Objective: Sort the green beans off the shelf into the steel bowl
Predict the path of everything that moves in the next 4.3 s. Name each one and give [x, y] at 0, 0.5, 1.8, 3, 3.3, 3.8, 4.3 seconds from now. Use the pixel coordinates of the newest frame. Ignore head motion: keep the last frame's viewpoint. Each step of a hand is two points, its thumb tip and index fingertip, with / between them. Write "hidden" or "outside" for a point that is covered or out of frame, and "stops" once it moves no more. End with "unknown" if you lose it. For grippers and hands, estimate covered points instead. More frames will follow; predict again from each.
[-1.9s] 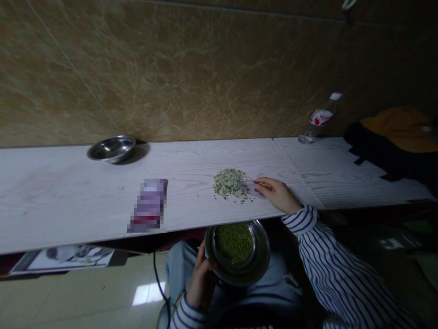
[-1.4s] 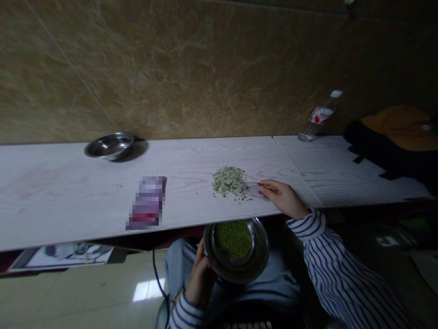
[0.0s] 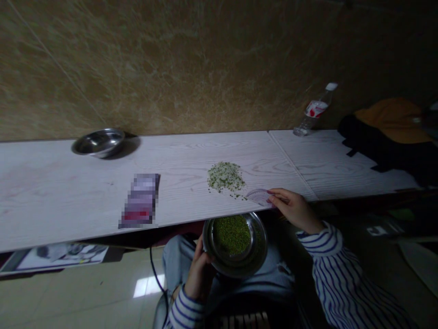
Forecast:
steel bowl of green beans: [235, 244] [235, 244] [230, 243] [223, 244] stops
clear plastic scraper: [259, 196] [256, 193] [246, 193] [242, 191] [240, 190] [241, 187] [238, 185]
left hand: [213, 253]/[210, 227] [213, 253]/[210, 228] [210, 253]/[206, 228] [202, 254]/[199, 228] stops
right hand: [269, 198]/[264, 193] [264, 194]/[260, 189] [253, 192]/[249, 188] [251, 192]/[245, 187] [248, 190]/[243, 186] [249, 187]/[243, 183] [246, 186]/[241, 182]

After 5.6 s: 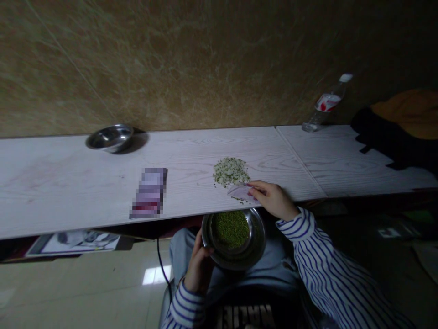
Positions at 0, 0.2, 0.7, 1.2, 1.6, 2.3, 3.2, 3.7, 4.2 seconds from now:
steel bowl of green beans: [233, 239] [230, 238] [223, 238] [199, 237] [204, 242] [222, 243] hidden hidden hidden
clear plastic scraper: [242, 192] [237, 199] [235, 189] [218, 186] [204, 209] [256, 196] [262, 165] [237, 145] [235, 151]
left hand: [212, 246]/[210, 222] [209, 246]/[205, 221] [202, 247]/[200, 224] [178, 246]/[176, 224] [182, 257]/[180, 233] [203, 260]/[200, 238] unknown
right hand: [249, 191]/[243, 185] [245, 197]/[238, 192] [241, 190]/[237, 184] [226, 186]/[221, 181] [214, 208]/[208, 204] [265, 200]/[261, 192] [270, 168]/[268, 164] [245, 150]/[244, 147] [244, 153]/[240, 149]

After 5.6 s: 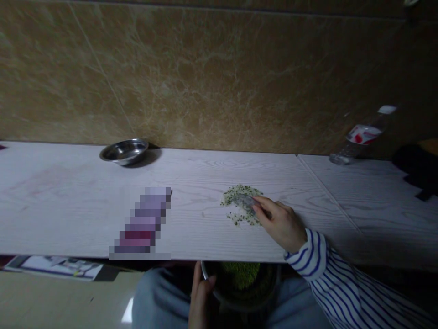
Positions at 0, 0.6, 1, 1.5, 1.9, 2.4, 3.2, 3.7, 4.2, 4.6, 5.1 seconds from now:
clear plastic scraper: [245, 202] [247, 191] [240, 203] [239, 215] [253, 216] [264, 220] [262, 236] [269, 242] [263, 243] [260, 241] [260, 238]
left hand: [211, 273]/[206, 253] [215, 276]/[208, 256] stops
right hand: [257, 205]/[249, 198] [257, 194]/[251, 190] [253, 203]/[245, 200] [251, 216]/[243, 213] [268, 220]/[259, 216] [279, 223]/[270, 218] [279, 237]/[271, 233] [287, 242]/[278, 239] [282, 242]/[274, 239] [278, 242]/[269, 237] [279, 238]/[269, 234]

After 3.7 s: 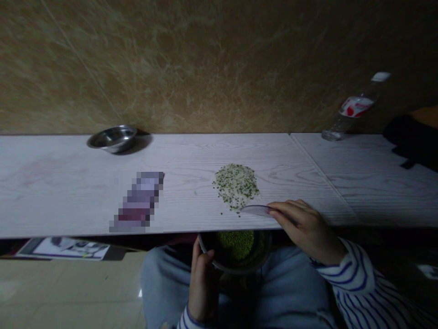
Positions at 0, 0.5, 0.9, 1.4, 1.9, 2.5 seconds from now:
clear plastic scraper: [257, 211] [252, 212] [248, 211] [249, 209] [250, 206] [244, 211]
right hand: [273, 210]/[265, 208] [269, 210]/[261, 209] [264, 210]/[256, 207] [266, 207]/[257, 205] [264, 205]/[256, 201] [261, 208]/[252, 206]

